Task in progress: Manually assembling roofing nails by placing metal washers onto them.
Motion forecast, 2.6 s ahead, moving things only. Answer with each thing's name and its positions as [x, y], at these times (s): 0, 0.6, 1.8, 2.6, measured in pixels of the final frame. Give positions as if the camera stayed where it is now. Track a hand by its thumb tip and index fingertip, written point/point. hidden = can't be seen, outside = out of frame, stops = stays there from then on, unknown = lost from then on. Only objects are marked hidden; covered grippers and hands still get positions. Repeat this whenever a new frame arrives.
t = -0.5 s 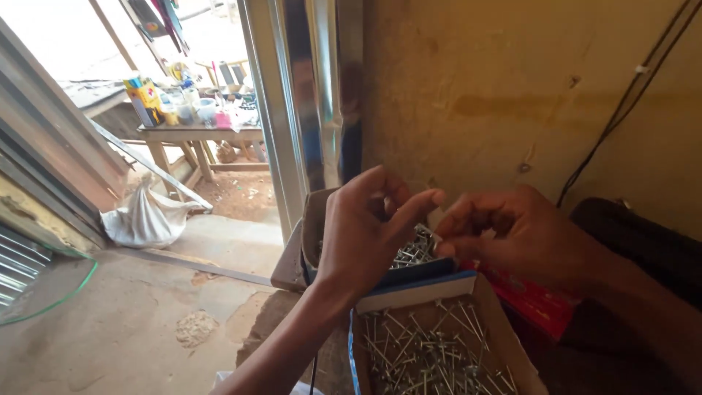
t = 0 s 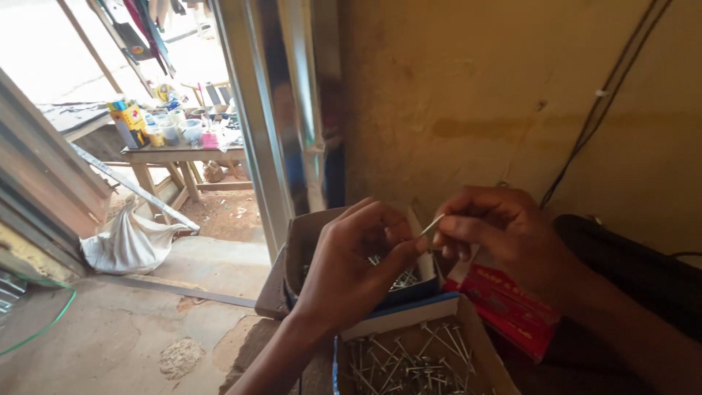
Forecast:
thin silver roofing nail: [431, 226] [417, 229] [396, 194] hidden
left hand: [422, 246]/[408, 239] [417, 253]/[413, 244] [394, 219]/[373, 198] [400, 229]/[389, 198]
right hand: [452, 221]/[442, 228] [433, 231]/[420, 229] [430, 228]/[415, 214] [425, 237]/[413, 234]

